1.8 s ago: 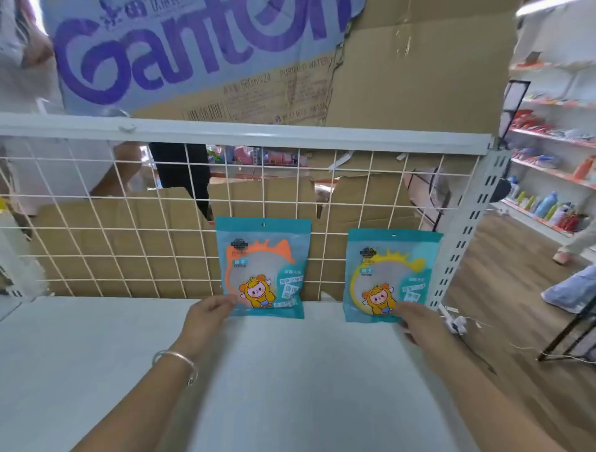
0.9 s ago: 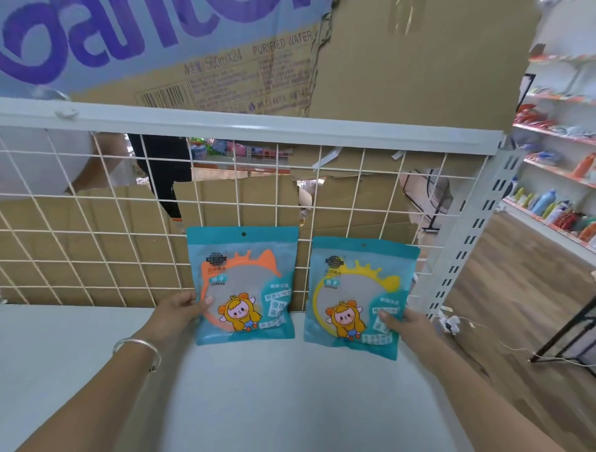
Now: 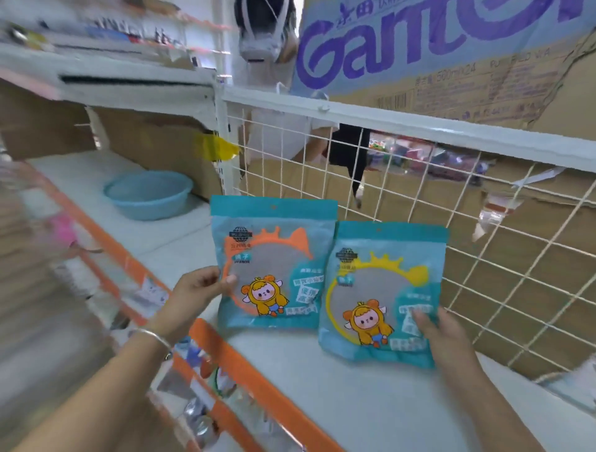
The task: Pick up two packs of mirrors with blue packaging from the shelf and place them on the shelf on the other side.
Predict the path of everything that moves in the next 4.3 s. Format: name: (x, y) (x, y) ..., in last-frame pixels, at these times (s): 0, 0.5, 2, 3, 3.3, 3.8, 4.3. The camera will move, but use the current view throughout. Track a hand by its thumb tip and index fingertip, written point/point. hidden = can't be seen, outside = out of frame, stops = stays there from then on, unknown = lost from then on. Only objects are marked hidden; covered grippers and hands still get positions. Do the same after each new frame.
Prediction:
blue mirror pack with orange rim: (272, 263) outside hidden hidden hidden hidden hidden
blue mirror pack with yellow rim: (382, 292) (72, 249) hidden hidden hidden hidden hidden
left hand: (237, 275)/(236, 287) outside unknown
right hand: (413, 309)/(404, 304) (128, 253)/(120, 249) unknown

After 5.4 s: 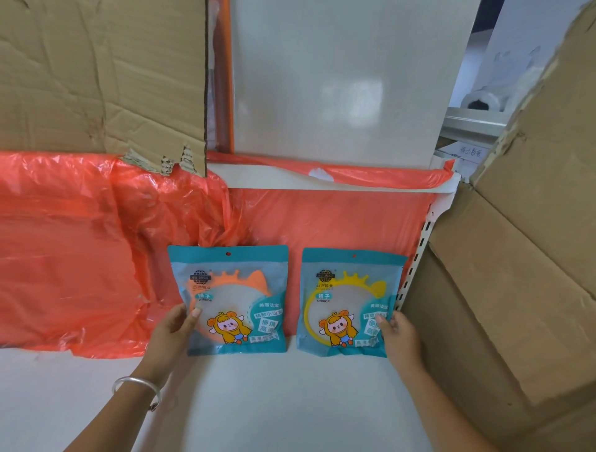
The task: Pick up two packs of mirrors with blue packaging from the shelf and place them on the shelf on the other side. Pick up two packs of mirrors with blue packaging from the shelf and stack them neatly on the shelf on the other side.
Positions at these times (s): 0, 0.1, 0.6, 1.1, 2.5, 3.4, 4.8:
blue mirror pack with orange rim: (232, 300) (232, 300) (229, 300) (256, 294) stops
blue mirror pack with yellow rim: (348, 302) (349, 302) (346, 303) (336, 280) stops
left hand: (198, 311)/(205, 314) (198, 311)/(204, 315) (200, 309)/(200, 303) (145, 334)/(134, 320) unknown
right hand: (377, 317)/(376, 321) (376, 316)/(376, 320) (376, 322)/(386, 316) (325, 330)/(325, 322) outside outside outside

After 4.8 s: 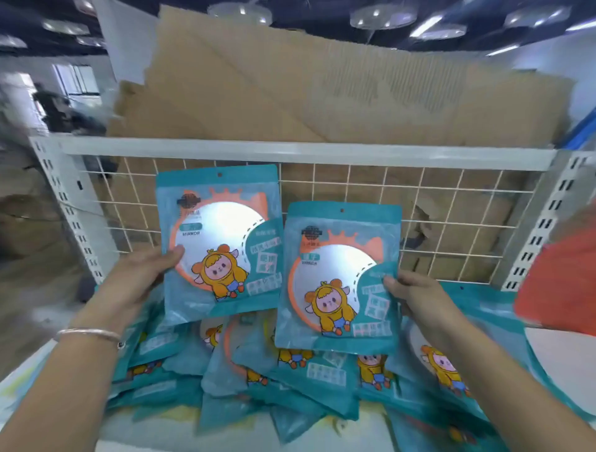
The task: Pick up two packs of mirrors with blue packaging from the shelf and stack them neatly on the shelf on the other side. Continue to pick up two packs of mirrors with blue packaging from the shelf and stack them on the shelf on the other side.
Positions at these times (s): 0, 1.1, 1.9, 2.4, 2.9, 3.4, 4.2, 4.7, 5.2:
blue mirror pack with orange rim: (223, 242) outside outside outside outside outside outside outside outside
blue mirror pack with orange rim: (339, 278) outside outside outside outside outside outside stops
left hand: (185, 249)/(190, 250) outside outside outside outside outside outside outside outside

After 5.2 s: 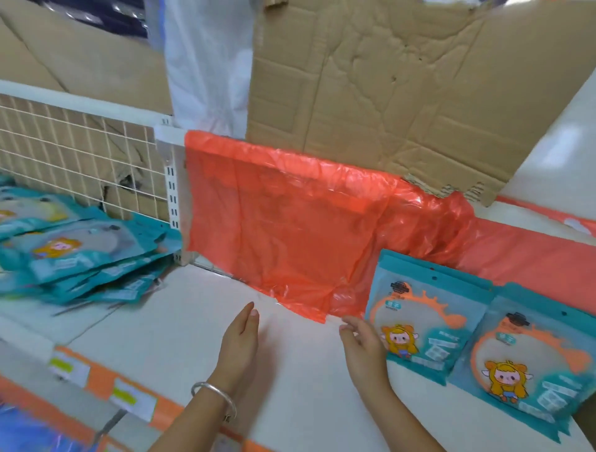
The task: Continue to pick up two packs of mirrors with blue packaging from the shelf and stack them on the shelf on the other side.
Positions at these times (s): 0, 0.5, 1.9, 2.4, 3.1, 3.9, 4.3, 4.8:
blue mirror pack with pale rim: hidden hidden outside outside outside outside (15, 190) (76, 250)
blue mirror pack with pale rim: hidden hidden outside outside outside outside outside (15, 313)
left hand: (253, 312)/(253, 300) outside outside outside outside outside outside (37, 232)/(50, 239)
right hand: (342, 328)/(337, 320) (39, 280)/(47, 275) outside outside outside (8, 168)/outside (19, 213)/(16, 211) (9, 365)/(21, 344)

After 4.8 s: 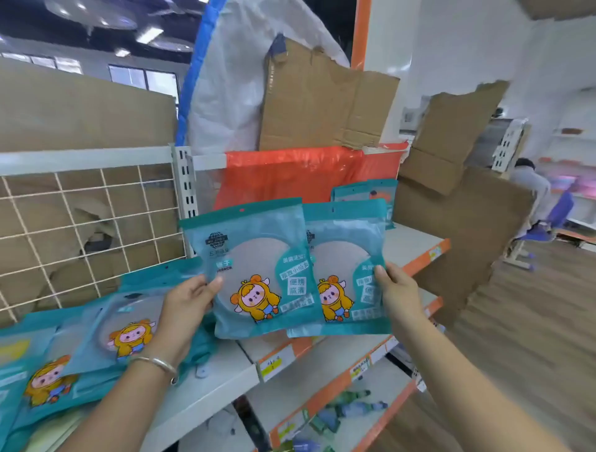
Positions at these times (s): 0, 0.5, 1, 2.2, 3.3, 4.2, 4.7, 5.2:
blue mirror pack with pale rim: (257, 269) (342, 235) (357, 215) (352, 213) stops
blue mirror pack with pale rim: (343, 269) (403, 239) (405, 217) (378, 212) (384, 205) stops
left hand: (222, 280)/(227, 281) (317, 237)/(320, 233) (338, 218)/(341, 215) (345, 219)/(345, 217) (339, 215)/(325, 215) (331, 207)/(334, 212) (335, 212)/(321, 215) (331, 221)/(332, 222)
right hand: (378, 267)/(365, 267) (429, 237)/(419, 236) (427, 217)/(420, 214) (391, 211)/(391, 210) (362, 211)/(361, 203) (354, 210)/(352, 210) (362, 215)/(360, 208) (361, 205)/(364, 201)

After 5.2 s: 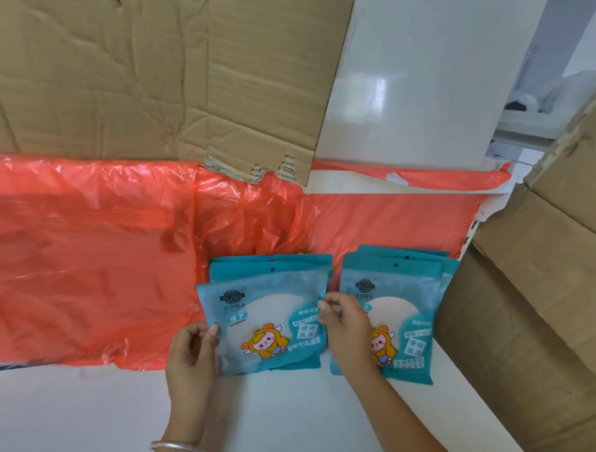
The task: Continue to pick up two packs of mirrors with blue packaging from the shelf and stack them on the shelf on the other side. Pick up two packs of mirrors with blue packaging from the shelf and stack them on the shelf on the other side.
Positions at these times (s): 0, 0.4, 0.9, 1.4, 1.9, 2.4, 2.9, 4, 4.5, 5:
left hand: (213, 327)/(214, 330) (210, 323)/(215, 324) (213, 340)/(211, 331) (279, 355)/(293, 353) (373, 321)/(347, 304) (382, 317)/(343, 293) (381, 309)/(366, 291) (400, 344)/(357, 307) (297, 419)/(292, 394) outside
right hand: (320, 302)/(319, 302) (321, 310)/(321, 309) (321, 317)/(327, 304) (367, 319)/(369, 307) (403, 338)/(409, 320) (405, 324)/(417, 302) (399, 322)/(417, 295) (405, 332)/(422, 315) (363, 361)/(363, 349) outside

